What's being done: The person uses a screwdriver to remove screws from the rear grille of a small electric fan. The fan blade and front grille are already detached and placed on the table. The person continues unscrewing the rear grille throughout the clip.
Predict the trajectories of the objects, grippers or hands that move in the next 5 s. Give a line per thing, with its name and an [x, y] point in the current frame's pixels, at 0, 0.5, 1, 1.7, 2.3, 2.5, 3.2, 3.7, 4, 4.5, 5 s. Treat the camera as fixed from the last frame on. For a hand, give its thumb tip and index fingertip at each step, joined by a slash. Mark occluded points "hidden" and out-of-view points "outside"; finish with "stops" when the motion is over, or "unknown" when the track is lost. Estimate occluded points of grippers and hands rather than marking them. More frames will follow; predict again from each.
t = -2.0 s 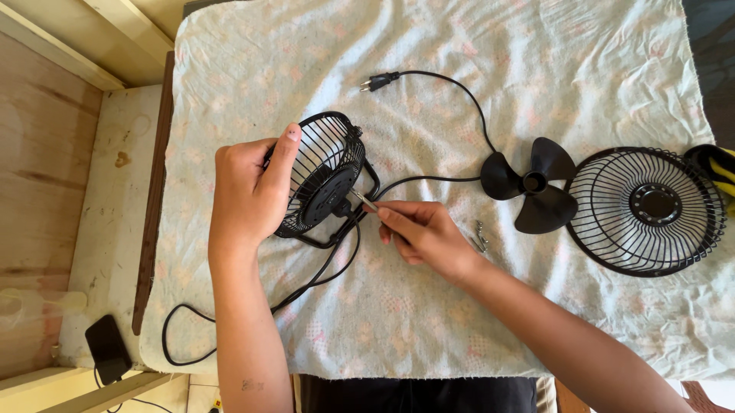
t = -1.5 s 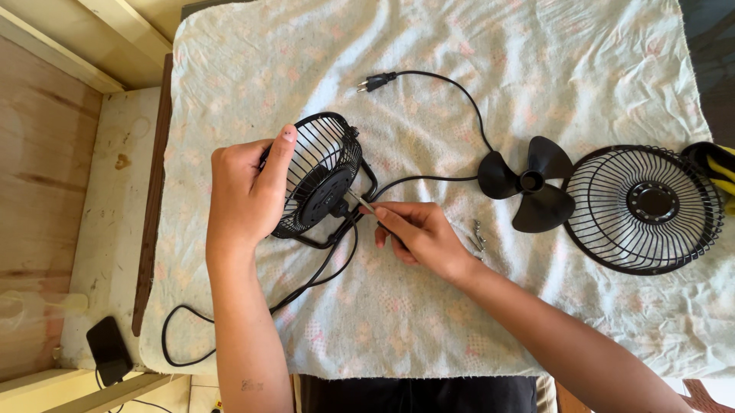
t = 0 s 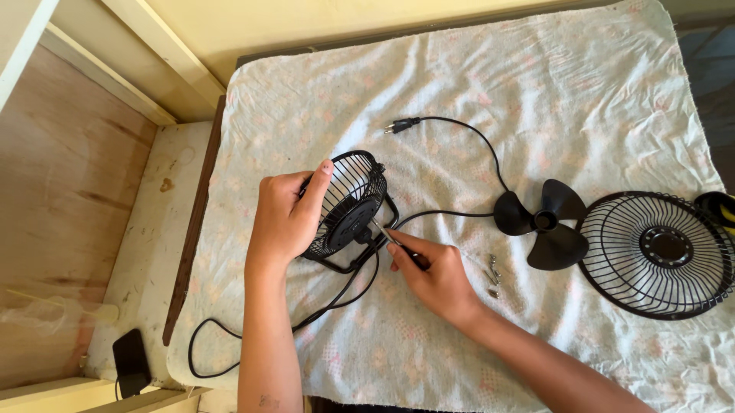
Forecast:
black-handled screwdriver: [402, 247] [413, 254] [410, 257] [402, 257] [417, 252] [415, 251] [414, 244] [412, 240] [412, 246] [407, 248] [418, 252]
left hand: [329, 164]/[303, 206] [326, 167]/[305, 208] [330, 171]/[309, 213] [331, 169]/[305, 216] [329, 172]/[315, 216] [304, 173]/[297, 212] [298, 201]/[298, 240] [292, 201]/[302, 242] [298, 200]/[296, 244] [295, 204]/[293, 246] [296, 205]/[299, 247]
right hand: [392, 251]/[388, 231] [416, 243]/[388, 240] [410, 252]/[393, 237] [393, 261]/[387, 229] [430, 245]/[401, 234] [426, 240]/[394, 230] [413, 242]/[396, 224] [410, 239]/[393, 221] [401, 251]/[393, 220] [397, 253]/[389, 221] [412, 238]/[398, 225]

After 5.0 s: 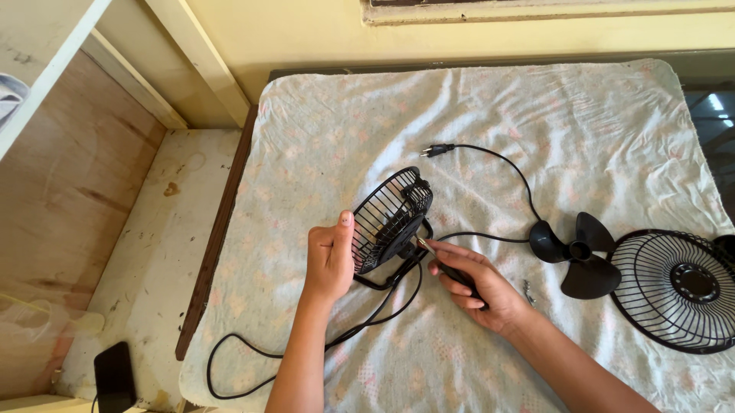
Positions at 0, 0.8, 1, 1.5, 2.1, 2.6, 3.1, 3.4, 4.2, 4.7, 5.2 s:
right hand: [445, 256]/[428, 244] [432, 268]/[426, 239] [434, 271]/[428, 239] [462, 272]/[428, 244] [449, 255]/[426, 260] [441, 263]/[424, 254] [442, 271]/[432, 250] [468, 251]/[434, 250] [444, 268]/[441, 250] [471, 258]/[444, 236] [467, 250]/[435, 264]

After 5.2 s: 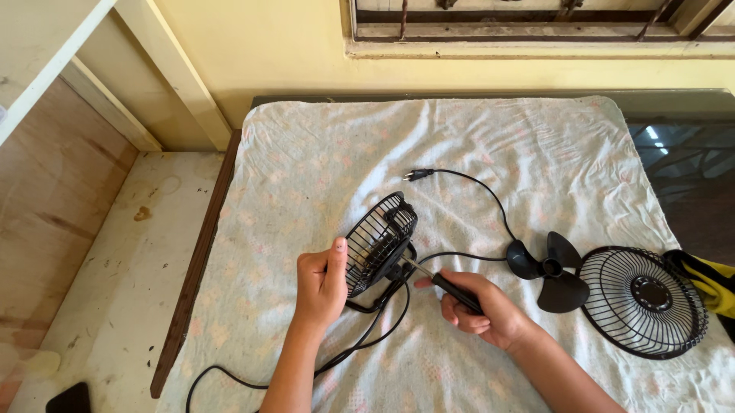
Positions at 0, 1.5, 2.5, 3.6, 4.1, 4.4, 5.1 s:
left hand: [341, 242]/[330, 284] [333, 245]/[324, 284] [334, 245]/[325, 285] [331, 245]/[320, 284] [335, 254]/[350, 241] [329, 262]/[356, 235] [335, 268]/[364, 245]
right hand: [450, 269]/[420, 285] [450, 277]/[422, 277] [469, 263]/[429, 268] [437, 290]/[428, 269] [461, 276]/[427, 268] [458, 275]/[426, 268] [448, 281]/[422, 296]

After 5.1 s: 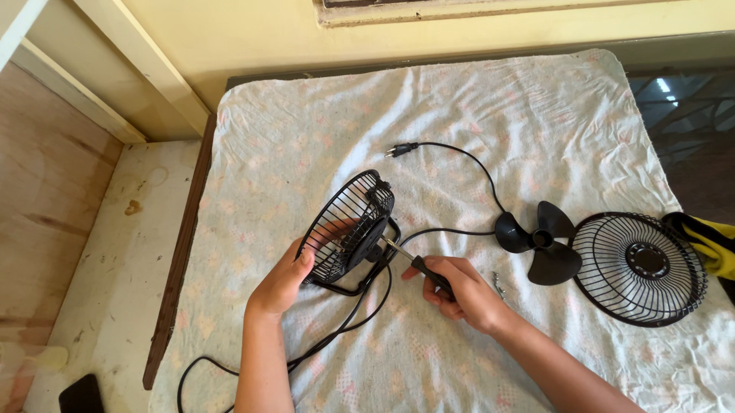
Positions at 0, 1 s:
right hand: [433, 260]/[408, 277] [424, 278]/[417, 252]

